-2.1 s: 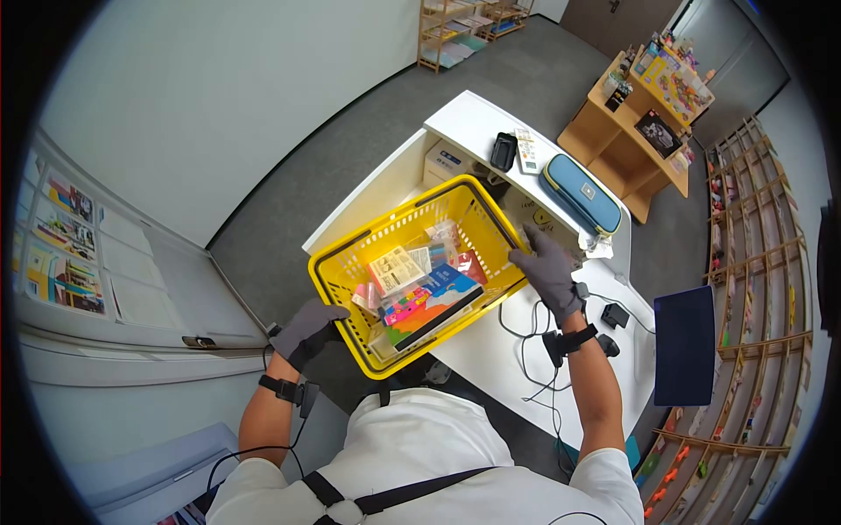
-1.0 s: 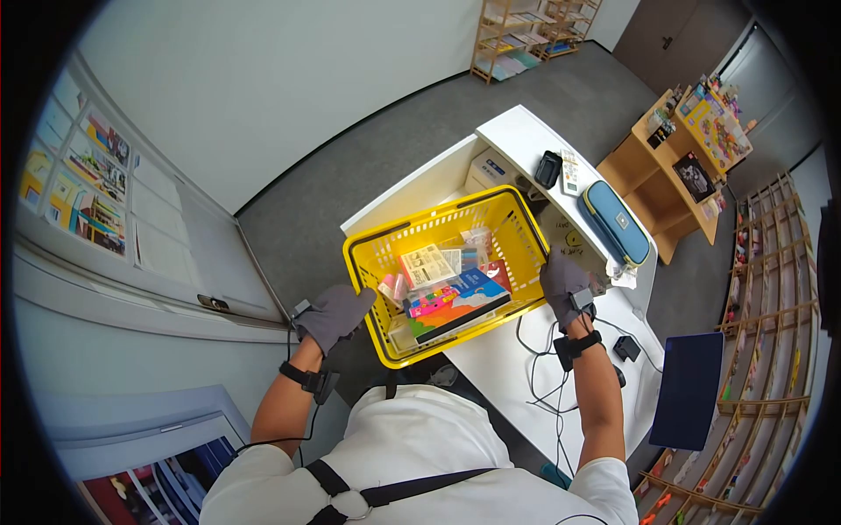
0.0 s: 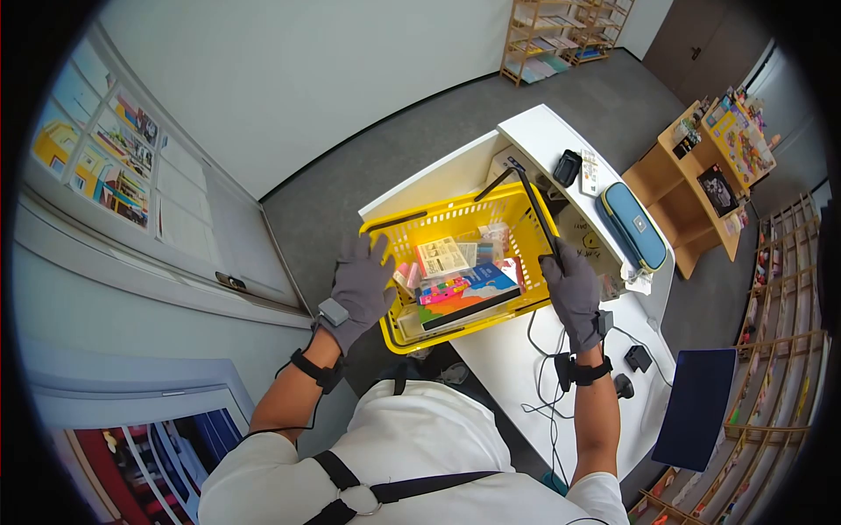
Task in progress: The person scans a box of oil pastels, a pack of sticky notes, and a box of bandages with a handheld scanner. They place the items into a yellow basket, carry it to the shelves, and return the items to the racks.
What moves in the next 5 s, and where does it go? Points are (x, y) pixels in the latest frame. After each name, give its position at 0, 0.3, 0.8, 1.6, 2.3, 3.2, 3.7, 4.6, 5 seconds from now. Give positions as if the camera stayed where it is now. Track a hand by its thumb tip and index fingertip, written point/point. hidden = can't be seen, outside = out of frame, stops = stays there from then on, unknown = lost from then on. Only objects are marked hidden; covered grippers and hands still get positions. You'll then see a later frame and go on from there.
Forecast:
left hand: (394, 282)/(382, 267) (398, 309)/(385, 299) (384, 310)/(374, 302) (365, 311)/(377, 307) (371, 312)/(378, 310) (373, 306)/(382, 305) (373, 304)/(379, 303) (365, 297)/(379, 298) (367, 265)/(382, 261)

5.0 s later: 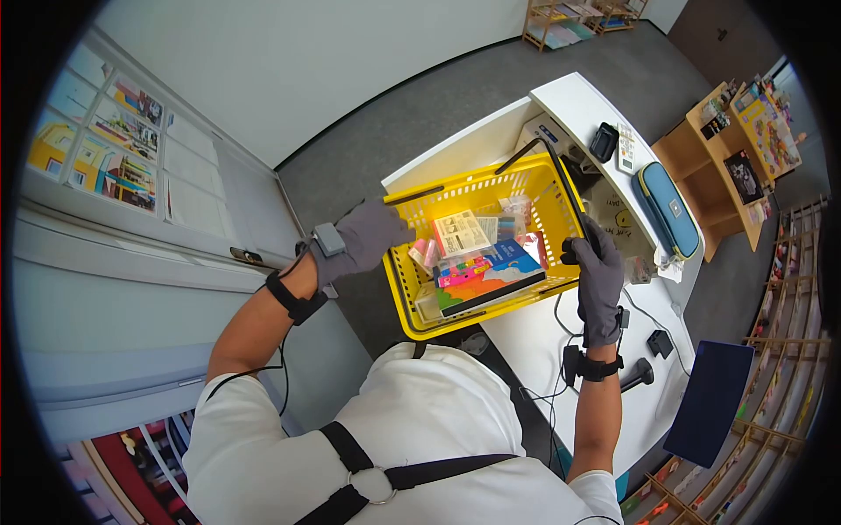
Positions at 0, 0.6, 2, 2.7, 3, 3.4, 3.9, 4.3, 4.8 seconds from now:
yellow shopping basket: (481, 245) (479, 246) (480, 250) (488, 254) (497, 254) (507, 256) (505, 253) (503, 253) (519, 259)
left hand: (392, 240)/(407, 235) (394, 256)/(395, 256) (420, 338)/(417, 324) (443, 295)/(450, 289) (496, 266)/(510, 245) (521, 248)/(521, 208) (491, 212)/(504, 203) (482, 197)/(511, 199) (523, 198)/(537, 214)

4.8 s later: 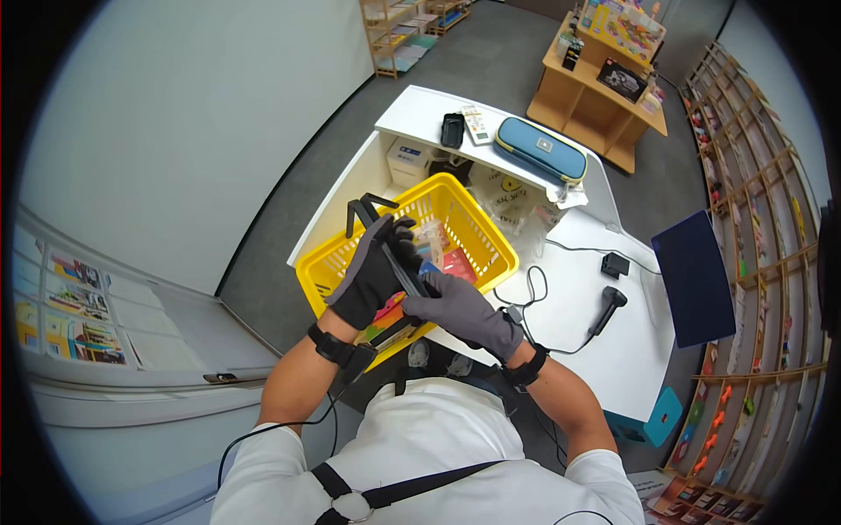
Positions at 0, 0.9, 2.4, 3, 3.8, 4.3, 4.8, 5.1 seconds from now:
yellow shopping basket: (407, 266) (382, 285) (277, 160) (295, 157) (289, 159) (273, 147) (290, 153) (296, 150)
left hand: (387, 217)/(407, 223) (368, 199)/(392, 219) (238, 97)/(262, 83) (259, 87)/(281, 92) (252, 94)/(248, 105) (261, 90)/(276, 101) (278, 120)/(290, 127) (284, 121)/(293, 129)
right hand: (412, 303)/(420, 297) (494, 293)/(483, 278) (361, 214)/(374, 196) (326, 209)/(358, 195) (286, 209)/(331, 193) (273, 192)/(301, 186) (325, 172)/(335, 169) (337, 163)/(345, 160)

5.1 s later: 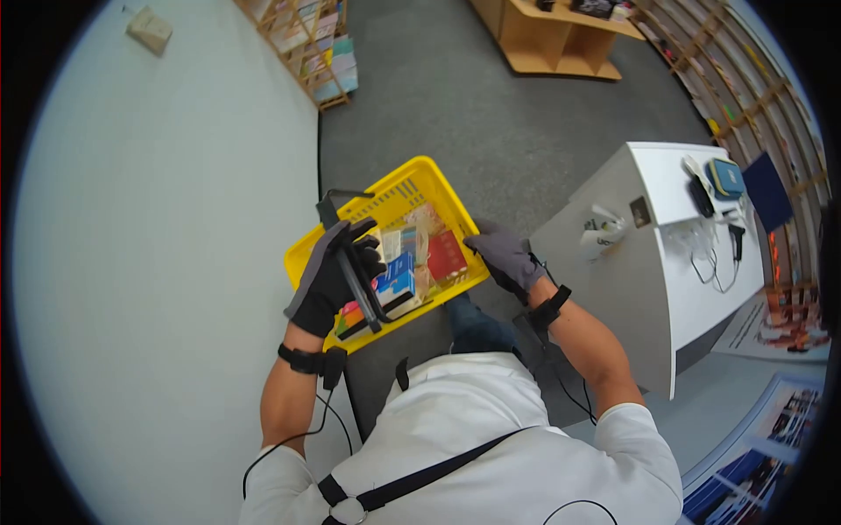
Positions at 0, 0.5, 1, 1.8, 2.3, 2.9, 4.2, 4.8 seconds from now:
yellow shopping basket: (388, 256) (370, 220) (328, 201) (375, 105) (505, 30) (587, 20) (669, 48) (681, 58)
blue and orange oil pastel box: (385, 289) (385, 289) (385, 289) (385, 289) (385, 289) (385, 289) (385, 289) (680, 81)
left hand: (344, 218)/(371, 225) (328, 199)/(335, 207) (309, 177)/(314, 183) (368, 86)/(370, 94) (495, 22)/(497, 30) (599, 21)/(597, 26) (674, 51)/(669, 54) (689, 61)/(686, 64)
right hand: (469, 242)/(463, 228) (431, 183)/(433, 177) (521, 146)/(512, 157) (510, 171)/(513, 184) (554, 128)/(557, 139) (598, 87)/(597, 98) (648, 66)/(648, 66) (684, 84)/(683, 88)

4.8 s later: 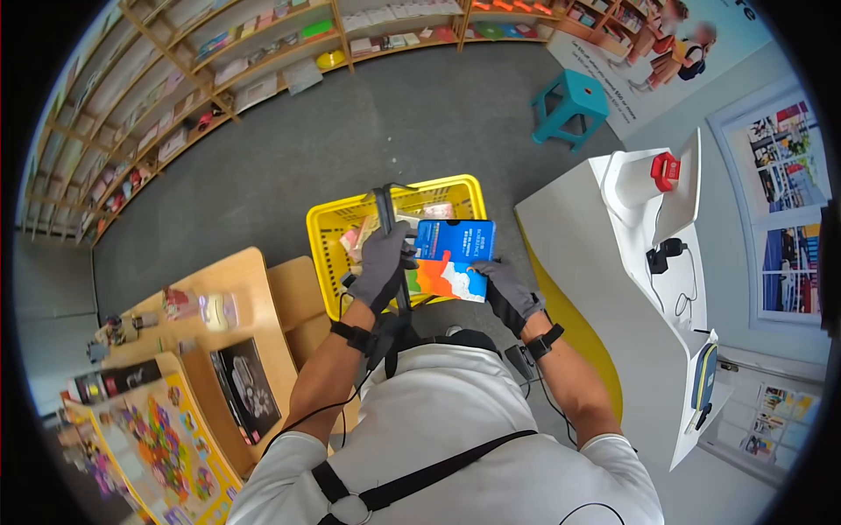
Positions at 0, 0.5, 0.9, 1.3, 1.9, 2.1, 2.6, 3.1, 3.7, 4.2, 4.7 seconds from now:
yellow shopping basket: (397, 249) (333, 195) (327, 179) (314, 174) (346, 108) (351, 77) (363, 46) (371, 50) (384, 64) (397, 60) (399, 58)
blue and orange oil pastel box: (449, 260) (457, 172) (484, 63) (527, 19) outside outside outside outside outside outside outside
left hand: (404, 223)/(411, 232) (341, 191)/(341, 178) (304, 162)/(310, 165) (314, 184)/(309, 173) (332, 122)/(332, 121) (348, 88)/(346, 87) (359, 51)/(356, 54) (375, 57)/(367, 61) (401, 75)/(390, 82) (422, 69)/(409, 75) (368, 51)/(375, 53)
right hand: (474, 266)/(471, 261) (487, 188)/(486, 182) (508, 89)/(502, 81) (541, 39)/(537, 34) (537, 3)/outside outside outside outside outside outside outside

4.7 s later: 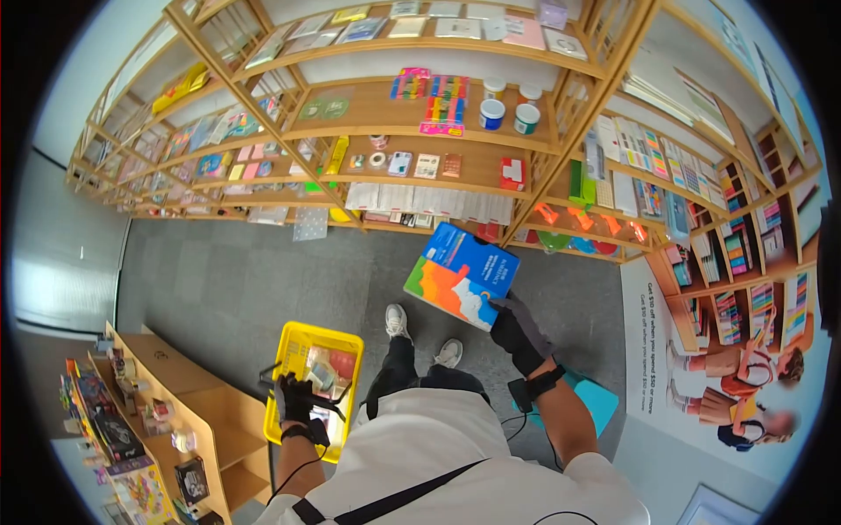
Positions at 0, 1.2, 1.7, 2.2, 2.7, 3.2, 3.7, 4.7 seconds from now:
yellow shopping basket: (315, 388) (438, 295) (455, 312) (434, 313) (422, 309) (406, 299) (398, 301) (376, 294)
blue and orange oil pastel box: (461, 276) (464, 298) (395, 298) stops
left hand: (281, 375)/(292, 372) (445, 301)/(455, 297) (457, 317)/(465, 317) (444, 316)/(452, 312) (442, 320)/(451, 315) (426, 307)/(435, 303) (403, 304)/(407, 304) (376, 291)/(386, 283)
right hand: (492, 297)/(483, 283) (481, 313)/(477, 305) (440, 321)/(434, 308) (466, 292)/(477, 284) (453, 295)/(456, 286) (424, 286)/(414, 276) (411, 298)/(414, 291) (422, 320)/(425, 292)

